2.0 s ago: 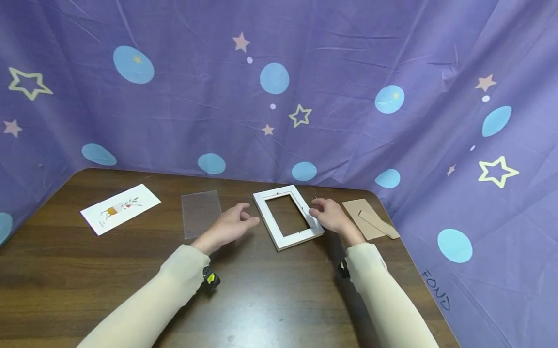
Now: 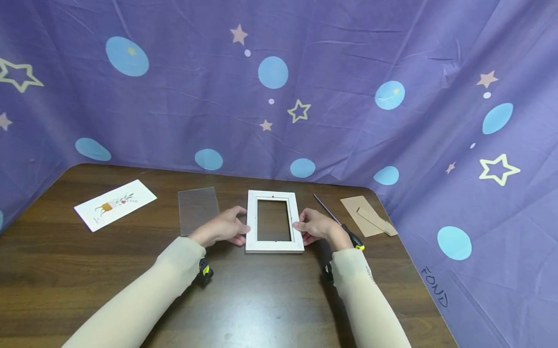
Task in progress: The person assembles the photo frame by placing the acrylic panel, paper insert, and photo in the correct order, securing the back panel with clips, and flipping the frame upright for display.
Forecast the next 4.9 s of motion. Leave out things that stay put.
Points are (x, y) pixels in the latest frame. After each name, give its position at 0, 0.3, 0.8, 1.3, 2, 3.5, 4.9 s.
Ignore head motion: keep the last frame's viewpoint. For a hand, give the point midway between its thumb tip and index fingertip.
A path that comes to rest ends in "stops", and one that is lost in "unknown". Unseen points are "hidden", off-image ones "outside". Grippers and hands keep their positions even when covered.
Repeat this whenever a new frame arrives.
white picture frame: (274, 220) (268, 223) (262, 228) (259, 230) stops
left hand: (242, 221) (238, 223) (230, 227) (227, 230) (224, 232) (192, 203) (177, 205)
right hand: (290, 225) (286, 229) (281, 233) (278, 236) stops

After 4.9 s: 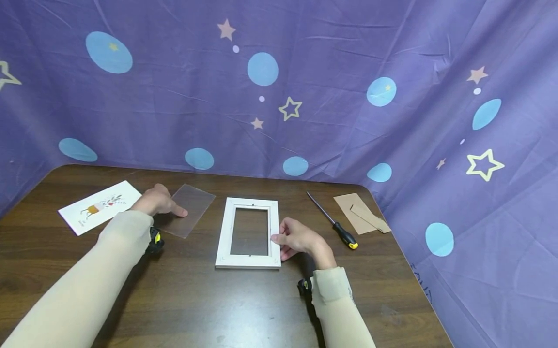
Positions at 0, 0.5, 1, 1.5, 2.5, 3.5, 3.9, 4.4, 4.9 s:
clear acrylic panel: (187, 211) (186, 209) (187, 205) (210, 201) (250, 225) (251, 228) (250, 230) (250, 230) hidden
left hand: (167, 206) (168, 202) (173, 196) (193, 192) (231, 216) (231, 222) (231, 215) (238, 218) unknown

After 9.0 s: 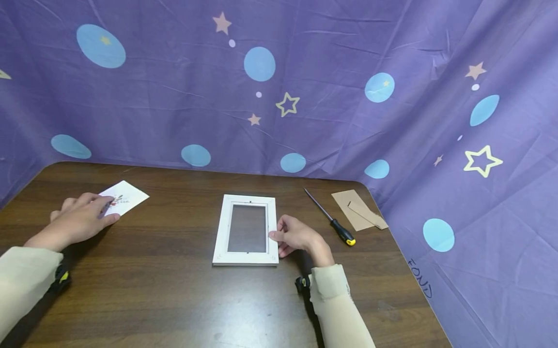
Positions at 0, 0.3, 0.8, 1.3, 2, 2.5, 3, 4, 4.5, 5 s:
white card with deer picture: (106, 205) (109, 205) (114, 203) (113, 195) (129, 195) (133, 199) (153, 198) (196, 196) (222, 208) (235, 218)
left hand: (109, 205) (108, 208) (109, 202) (101, 182) (105, 185) (109, 190) unknown

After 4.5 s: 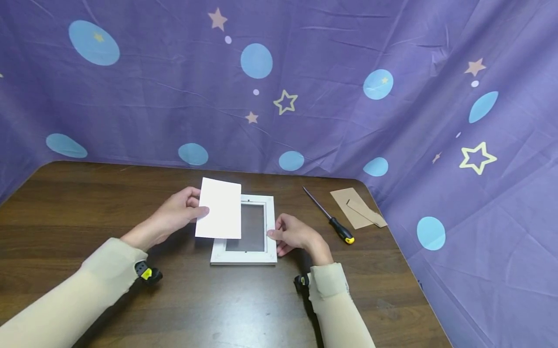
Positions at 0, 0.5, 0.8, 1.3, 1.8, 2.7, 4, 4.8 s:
white card with deer picture: (220, 209) (233, 218) (238, 222) (239, 224) (241, 226) (245, 227) stops
left hand: (200, 201) (216, 209) (220, 213) (220, 215) (221, 215) (229, 221) (228, 217) (215, 214)

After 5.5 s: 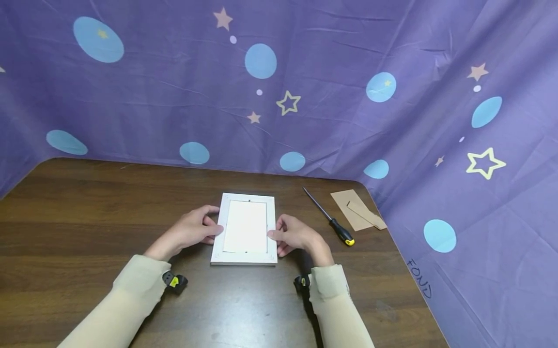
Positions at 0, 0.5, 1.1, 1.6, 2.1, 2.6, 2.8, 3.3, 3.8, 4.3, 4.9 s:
brown back panel with stand: (355, 210) (355, 210) (355, 210) (355, 210) (352, 211) (353, 211) (352, 211) (352, 213) (352, 209) (346, 187) (300, 187)
right hand: (266, 234) (266, 234) (285, 214) (331, 195) (349, 205) (349, 212) (348, 212) (351, 213) (352, 199) (350, 178) (306, 175)

